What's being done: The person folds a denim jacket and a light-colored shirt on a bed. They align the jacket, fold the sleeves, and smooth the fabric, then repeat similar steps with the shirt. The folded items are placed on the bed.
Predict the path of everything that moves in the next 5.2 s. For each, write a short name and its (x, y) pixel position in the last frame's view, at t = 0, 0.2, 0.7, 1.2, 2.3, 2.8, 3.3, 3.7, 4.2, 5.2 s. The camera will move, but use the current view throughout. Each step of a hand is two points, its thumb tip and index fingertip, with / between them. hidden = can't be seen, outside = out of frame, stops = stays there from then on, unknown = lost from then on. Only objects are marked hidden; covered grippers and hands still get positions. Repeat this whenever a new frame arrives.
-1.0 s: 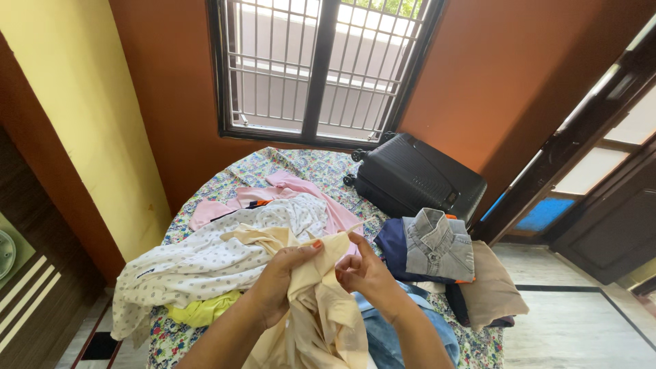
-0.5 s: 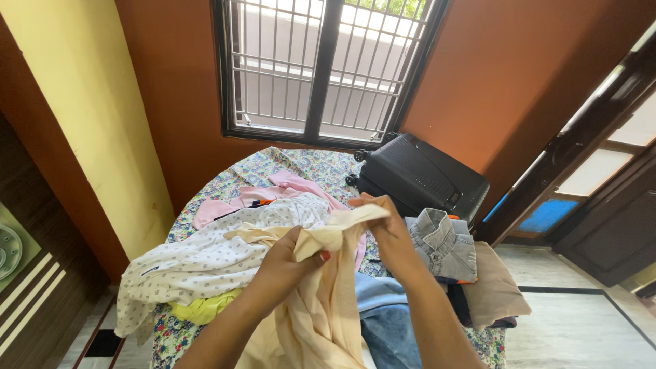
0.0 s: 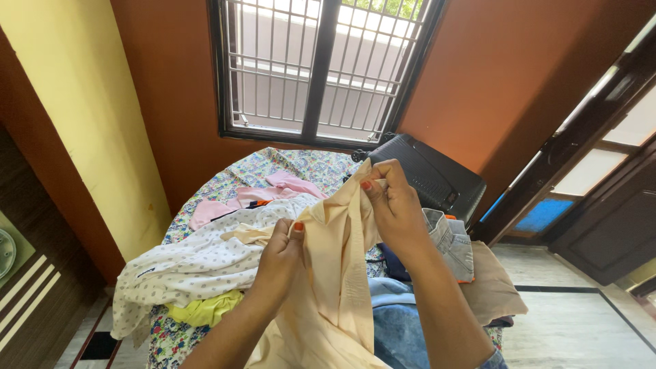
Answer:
cream button-up shirt: (328, 282) (328, 282) (329, 279) (328, 283) (319, 291) (322, 294) (322, 297) (322, 298) (321, 300) (318, 308)
left hand: (303, 222)/(311, 229) (327, 236)/(321, 224) (324, 248)/(328, 246) (337, 253)/(337, 263) (319, 241)/(324, 234) (322, 237)/(323, 228) (326, 255)/(327, 237) (320, 250)/(319, 232) (320, 251)/(317, 233) (321, 234)/(298, 190)
right hand: (366, 180)/(374, 179) (363, 173)/(371, 174) (364, 165)/(373, 164) (352, 170)/(361, 170) (354, 221)/(353, 222) (345, 252)/(347, 248) (356, 246)/(359, 238) (344, 258)/(340, 251) (340, 262)/(337, 251) (346, 252)/(349, 241)

